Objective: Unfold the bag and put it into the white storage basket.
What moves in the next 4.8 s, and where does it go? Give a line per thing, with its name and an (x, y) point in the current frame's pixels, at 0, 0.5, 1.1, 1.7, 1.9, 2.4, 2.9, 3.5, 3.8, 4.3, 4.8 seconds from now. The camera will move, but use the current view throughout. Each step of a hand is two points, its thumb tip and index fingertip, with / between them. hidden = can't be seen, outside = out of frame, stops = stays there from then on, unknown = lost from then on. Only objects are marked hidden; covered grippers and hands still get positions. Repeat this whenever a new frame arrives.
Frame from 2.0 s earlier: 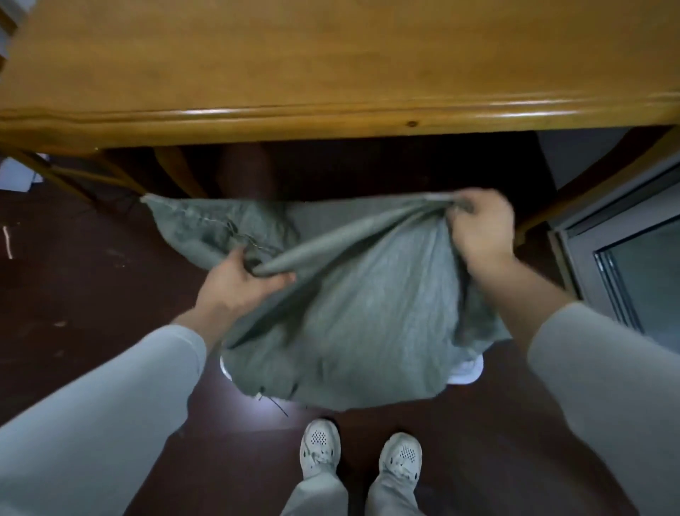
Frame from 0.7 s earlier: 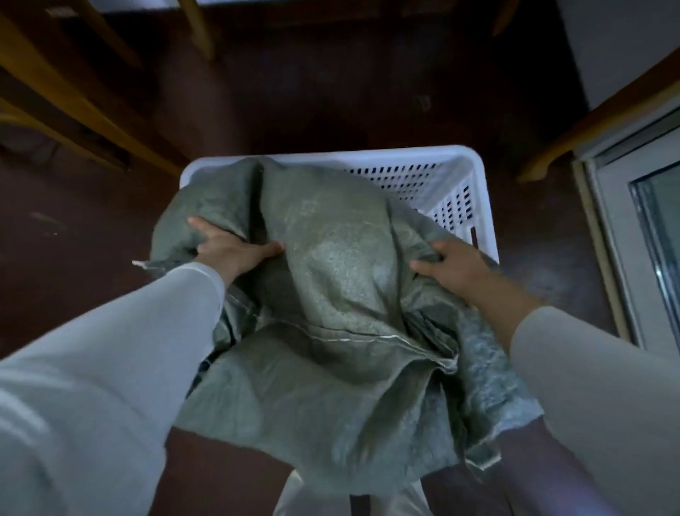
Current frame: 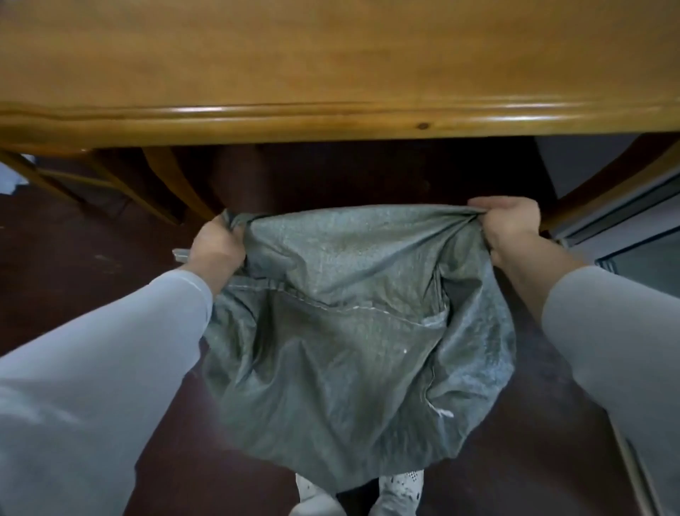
green woven sack: (356, 335) (367, 296) (397, 221) (367, 343) (366, 353) (366, 349) (351, 364) (370, 346) (391, 329) (436, 283) (389, 336)
left hand: (239, 220)/(228, 220) (199, 136)/(211, 138) outside (317, 300)/(282, 291) (333, 418)/(313, 413) (305, 268)/(239, 295) (272, 308)/(261, 306) (259, 260)/(248, 245) (234, 214)/(233, 190) (158, 110)/(127, 98) (305, 255)/(267, 263)
right hand: (478, 215)/(467, 202) (564, 135)/(540, 99) outside (471, 315)/(447, 319) (441, 425)/(433, 433) (435, 305)/(496, 280) (417, 309)/(428, 320) (494, 228)/(487, 237) (545, 160)/(528, 171) outside/(649, 6) (516, 256)/(490, 229)

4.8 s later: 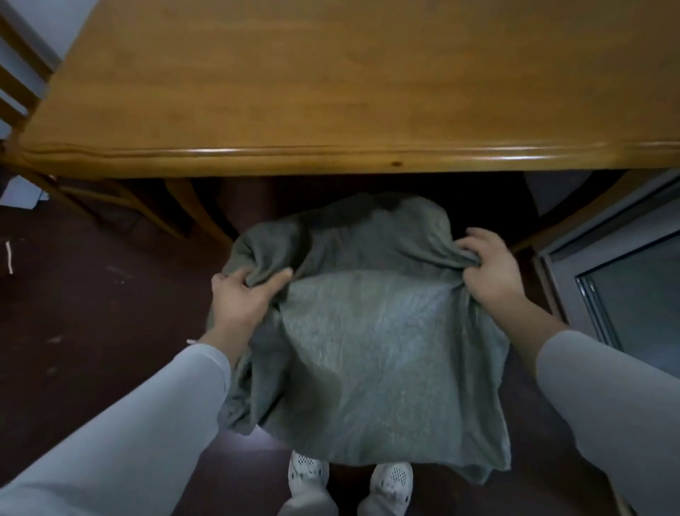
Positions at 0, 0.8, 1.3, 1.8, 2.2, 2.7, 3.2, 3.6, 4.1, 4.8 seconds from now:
green woven sack: (367, 335) (344, 336) (347, 351) (346, 338) (346, 331) (332, 334) (335, 336) (337, 340) (343, 324) (339, 319)
left hand: (296, 266)/(265, 273) (289, 319)/(238, 286) (318, 333)/(315, 323) (258, 281)/(275, 277) (262, 239)/(276, 227) (320, 324)/(292, 275) (308, 349)/(297, 305) (291, 389)/(242, 361) (287, 272)/(270, 280) (266, 295)/(256, 293)
right hand: (473, 268)/(453, 245) (379, 305)/(419, 267) (362, 311)/(373, 320) (392, 282)/(403, 293) (415, 248)/(420, 270) (346, 302)/(361, 256) (358, 337)/(361, 311) (385, 382)/(416, 366) (426, 274)/(442, 269) (359, 344)/(381, 329)

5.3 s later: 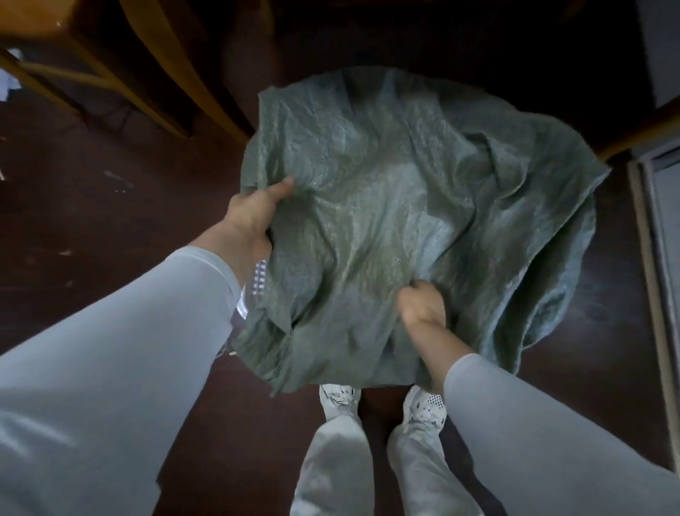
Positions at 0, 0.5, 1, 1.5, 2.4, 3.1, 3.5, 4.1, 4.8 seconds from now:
green woven sack: (393, 229) (410, 237) (433, 248) (551, 295) hidden hidden hidden hidden hidden
left hand: (302, 174)/(276, 190) (428, 316)/(358, 258) (366, 207)/(347, 188) (598, 198)/outside unknown
right hand: (400, 290)/(401, 290) (425, 81)/(438, 92) (424, 153)/(473, 159) outside unknown

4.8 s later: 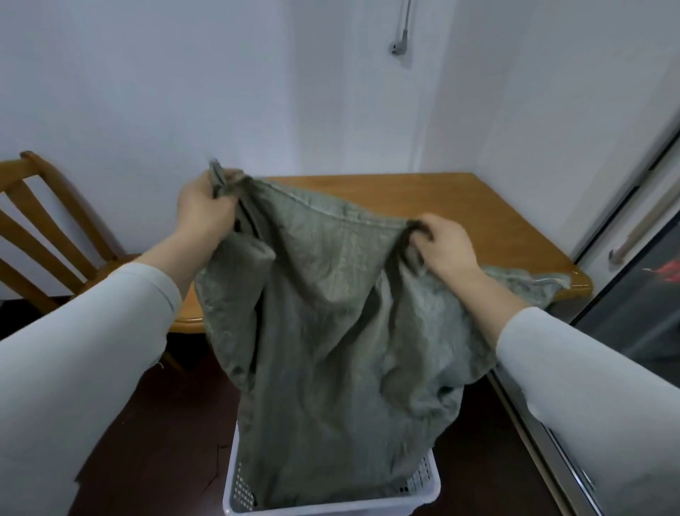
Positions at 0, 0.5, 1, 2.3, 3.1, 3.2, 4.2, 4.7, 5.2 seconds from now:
green woven sack: (345, 340) (351, 351) (339, 353) (290, 354) (309, 407) (309, 406) (315, 407) (327, 411) (328, 415)
left hand: (238, 183)/(241, 173) (377, 253)/(337, 219) (323, 217)/(313, 213) (227, 226)/(243, 225) (312, 365)/(275, 336) (295, 361)/(285, 354) (334, 463)/(298, 374) (321, 432)/(315, 425) (324, 423)/(307, 409)
right hand: (414, 232)/(412, 236) (344, 209)/(333, 209) (405, 269)/(403, 261) (298, 328)/(303, 292) (288, 344)/(284, 319) (290, 354)/(290, 310) (316, 412)/(311, 416) (327, 449)/(314, 387) (331, 443)/(324, 418)

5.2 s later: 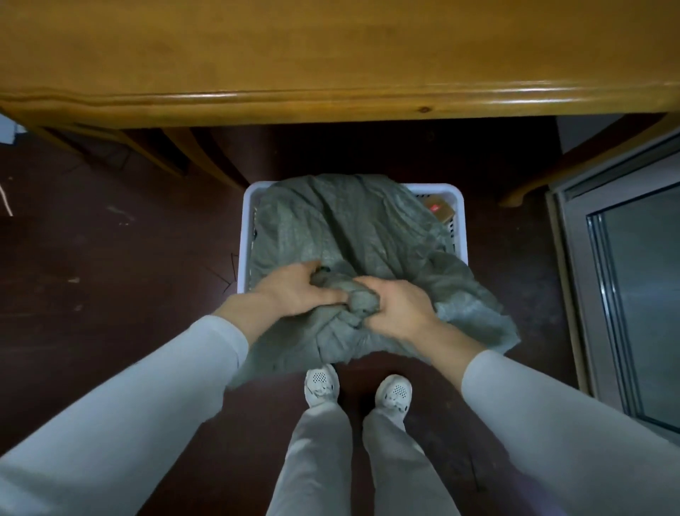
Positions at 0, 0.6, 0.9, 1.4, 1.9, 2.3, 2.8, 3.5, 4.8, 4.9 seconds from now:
green woven sack: (356, 277) (355, 272) (356, 272) (348, 273) (350, 284) (357, 275) (373, 281) stops
left hand: (349, 293)/(325, 262) (354, 323)/(350, 282) (337, 307)/(341, 283) (342, 299)/(340, 279) (344, 315)/(343, 295) (336, 313)/(331, 287) (360, 291)/(344, 254) (336, 251)/(331, 204) (344, 295)/(302, 239) (347, 293)/(299, 238)
right hand: (359, 315)/(348, 278) (380, 302)/(383, 293) (363, 223)/(366, 229) (340, 235)/(341, 186) (338, 258)/(342, 232) (345, 327)/(347, 256) (378, 301)/(363, 277) (393, 232)/(383, 216) (395, 266)/(392, 253) (404, 257)/(395, 247)

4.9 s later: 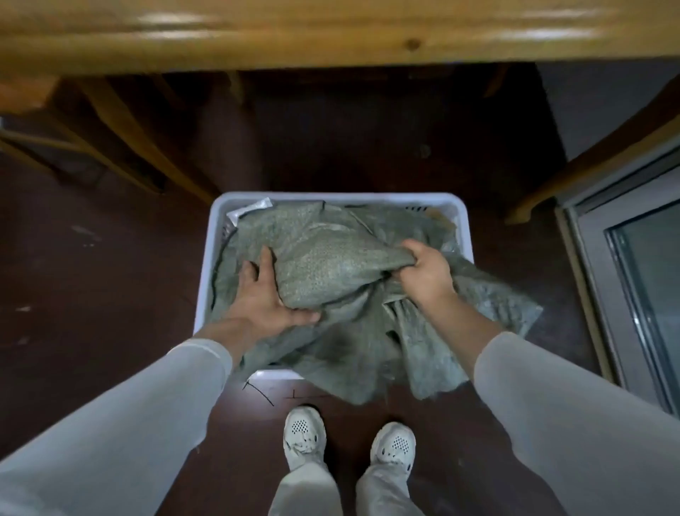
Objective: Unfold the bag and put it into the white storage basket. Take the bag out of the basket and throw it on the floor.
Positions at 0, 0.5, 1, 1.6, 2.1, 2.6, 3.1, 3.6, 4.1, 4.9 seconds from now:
green woven sack: (356, 293) (367, 236) hidden hidden hidden hidden outside outside outside outside
left hand: (320, 312)/(261, 243) (379, 291)/(198, 138) unknown
right hand: (393, 264)/(382, 252) (513, 154)/(483, 135) unknown

